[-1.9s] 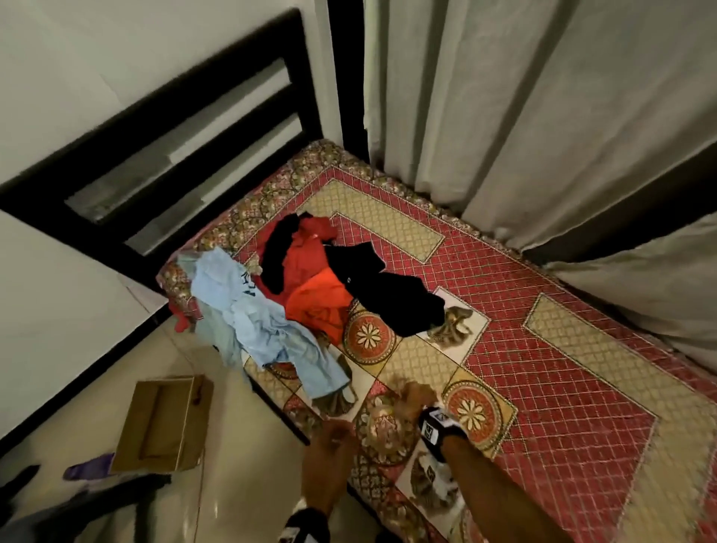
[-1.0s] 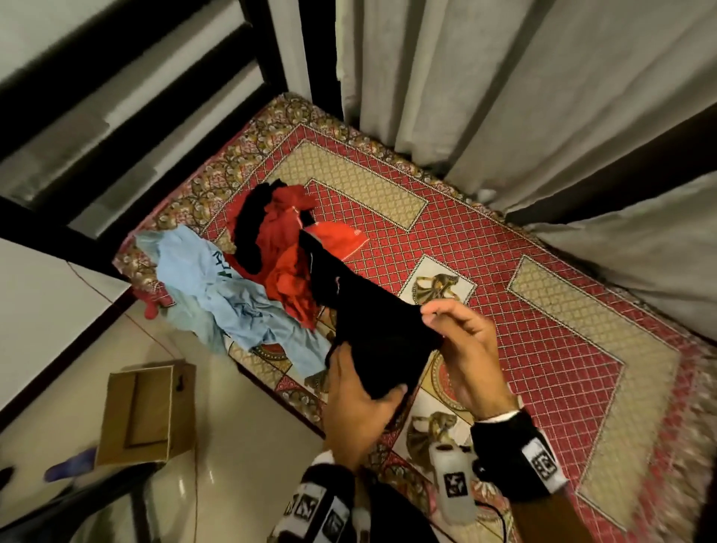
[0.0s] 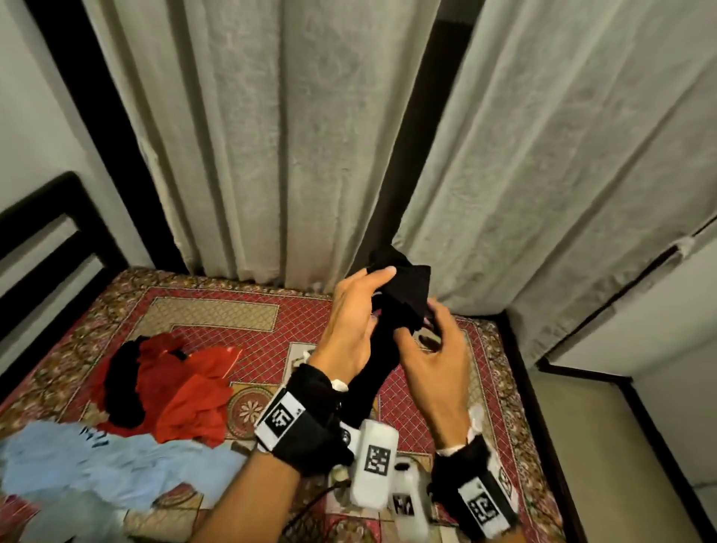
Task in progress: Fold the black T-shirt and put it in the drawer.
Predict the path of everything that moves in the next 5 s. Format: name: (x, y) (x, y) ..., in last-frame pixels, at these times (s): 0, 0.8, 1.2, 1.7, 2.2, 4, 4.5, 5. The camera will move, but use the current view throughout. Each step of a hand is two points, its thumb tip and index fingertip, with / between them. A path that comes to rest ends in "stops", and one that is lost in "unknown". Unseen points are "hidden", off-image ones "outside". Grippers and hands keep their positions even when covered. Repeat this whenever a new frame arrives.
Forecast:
black polo T-shirt: (390, 319) (598, 382) (635, 367) (538, 362) (504, 364) (354, 394) (373, 420) (389, 442)
left hand: (398, 275)/(405, 272) (557, 304)/(563, 304) (524, 374)/(525, 371) (388, 402)/(392, 394) (381, 375)/(385, 367) (431, 481)/(437, 476) unknown
right hand: (406, 324)/(412, 297) (592, 307)/(582, 306) (695, 235)/(677, 226) (667, 296)/(644, 289) (604, 294)/(595, 290) unknown

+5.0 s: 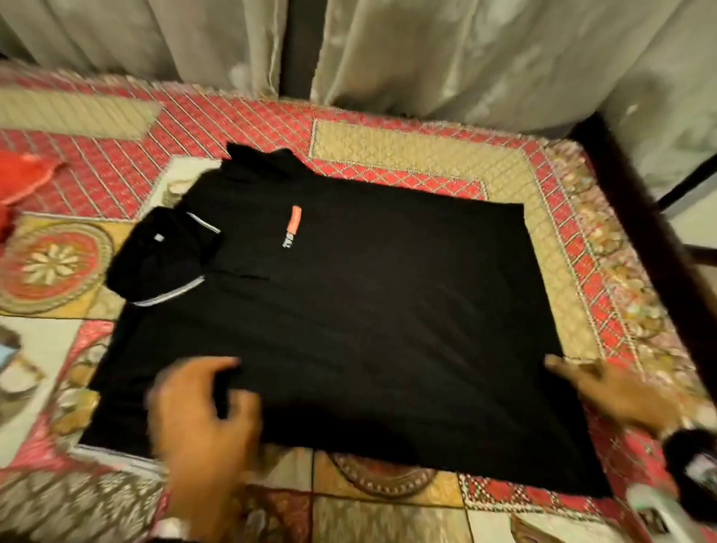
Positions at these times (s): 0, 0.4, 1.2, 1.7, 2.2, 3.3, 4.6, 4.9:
black polo T-shirt: (347, 319) (345, 322) (330, 346) (339, 344) (336, 318) (320, 360) (315, 396) (308, 405)
left hand: (213, 379)/(202, 362) (151, 395)/(146, 401) (78, 541)/outside (198, 299)/(198, 271) (214, 203)/(185, 218) (112, 210)/(116, 204) (204, 506)/(213, 478) (241, 427)/(260, 415)
right hand: (551, 359)/(580, 404) (590, 468)/(602, 482) (608, 517)/(585, 458) (531, 372)/(522, 313) (507, 255)/(509, 243) (591, 310)/(586, 300) (524, 468)/(537, 446) (489, 384)/(502, 358)

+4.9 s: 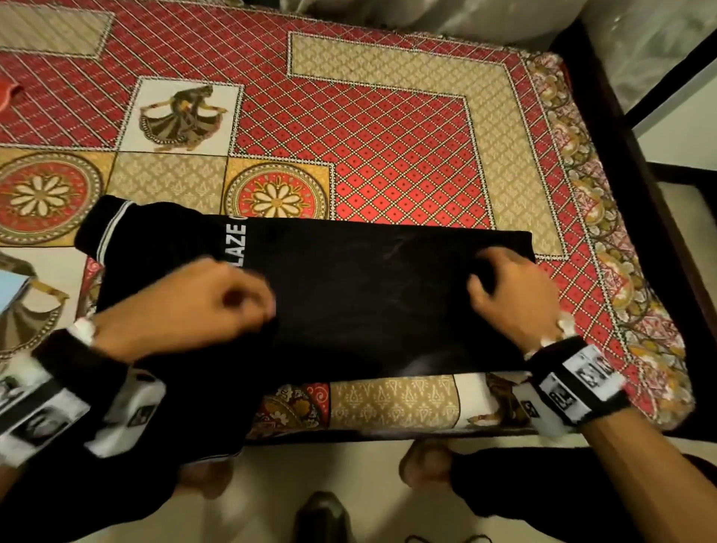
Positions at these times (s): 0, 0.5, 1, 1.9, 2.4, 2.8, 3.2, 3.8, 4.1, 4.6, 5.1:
black polo T-shirt: (319, 300) (313, 298) (312, 306) (293, 323) (281, 327) (295, 329) (309, 323) (325, 312) (312, 314) (316, 319) (314, 330)
left hand: (270, 310)/(283, 304) (202, 241)/(189, 202) (171, 266)/(155, 222) (96, 343)/(63, 363) (107, 327)/(91, 300) (164, 434)/(164, 442) (145, 439)/(148, 444) (214, 317)/(203, 272) (185, 311)/(165, 268) (159, 406)/(150, 431) (111, 353)/(109, 349)
right hand: (470, 276)/(481, 256) (463, 261)/(497, 232) (451, 316)/(491, 287) (214, 413)/(241, 435) (209, 428)/(234, 447) (182, 436)/(199, 430) (198, 408)/(191, 426) (222, 329)/(261, 287) (222, 336)/(279, 295) (216, 416)/(224, 418) (233, 374)/(217, 385)

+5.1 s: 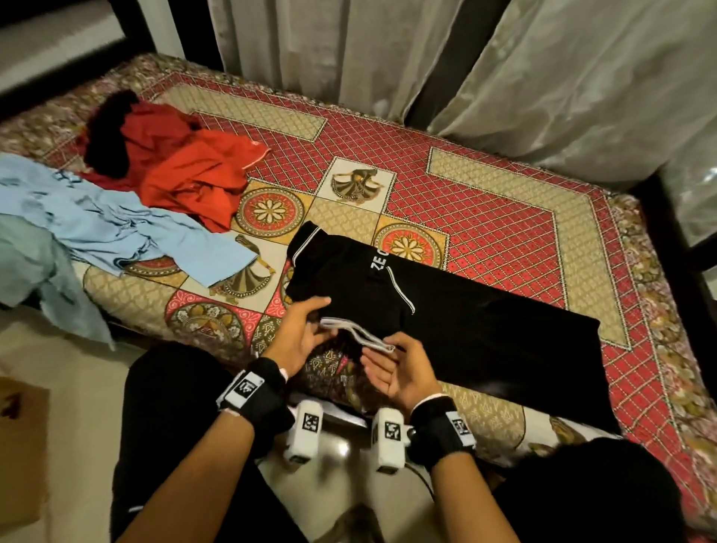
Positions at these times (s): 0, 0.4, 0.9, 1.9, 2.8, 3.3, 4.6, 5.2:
black polo T-shirt: (448, 322) (451, 322) (418, 323) (445, 308) (357, 296) (358, 288) (363, 292) (312, 269)
left hand: (332, 301)/(332, 298) (388, 304)/(385, 277) (529, 409)/(538, 382) (605, 376)/(614, 342) (350, 262)/(351, 237) (342, 258)/(336, 226) (365, 254)/(369, 244) (303, 217)/(303, 222)
right hand: (384, 340)/(370, 344) (413, 309)/(405, 310) (581, 316)/(585, 313) (586, 263)/(589, 262) (395, 273)/(418, 259) (404, 277)/(435, 259) (421, 310)/(428, 309) (270, 243)/(301, 232)

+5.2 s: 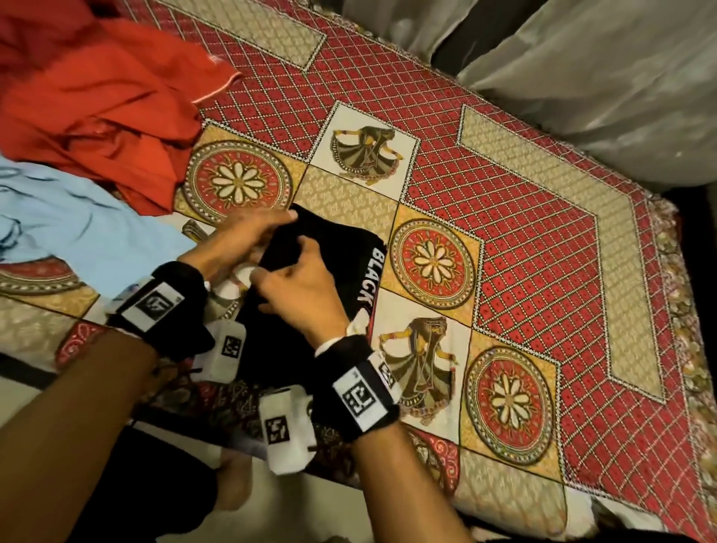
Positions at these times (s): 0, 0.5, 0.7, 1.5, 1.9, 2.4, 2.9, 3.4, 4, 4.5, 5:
black polo T-shirt: (308, 300) (319, 305) (316, 305) (302, 294) (314, 305) (317, 297) (418, 353) hidden hidden hidden hidden
left hand: (297, 212)/(295, 218) (332, 270)/(330, 228) (336, 274)/(328, 225) (351, 344)/(357, 310) (326, 344)/(285, 301) (306, 315)/(280, 320) (467, 329)/(475, 328) unknown
right hand: (245, 269)/(292, 237) (350, 266)/(383, 243) (351, 264)/(383, 241) (323, 250)/(328, 214) (318, 262)/(338, 221) (349, 323)/(366, 328) (522, 360)/(515, 349) unknown

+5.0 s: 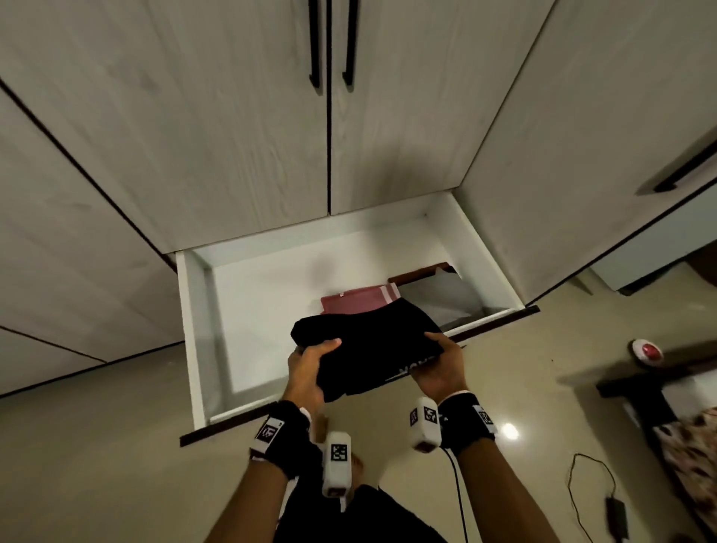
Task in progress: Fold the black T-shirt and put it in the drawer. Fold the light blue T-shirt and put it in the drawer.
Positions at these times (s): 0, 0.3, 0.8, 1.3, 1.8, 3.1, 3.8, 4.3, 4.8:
black polo T-shirt: (367, 347) (383, 313) (375, 325) (375, 325) hidden hidden hidden hidden hidden
left hand: (341, 343)/(335, 334) (357, 306)/(345, 300) (330, 355)/(323, 349) outside outside unknown
right hand: (423, 335)/(409, 327) (431, 311)/(433, 313) (415, 321)/(408, 323) (280, 421)/(281, 428) outside outside outside unknown

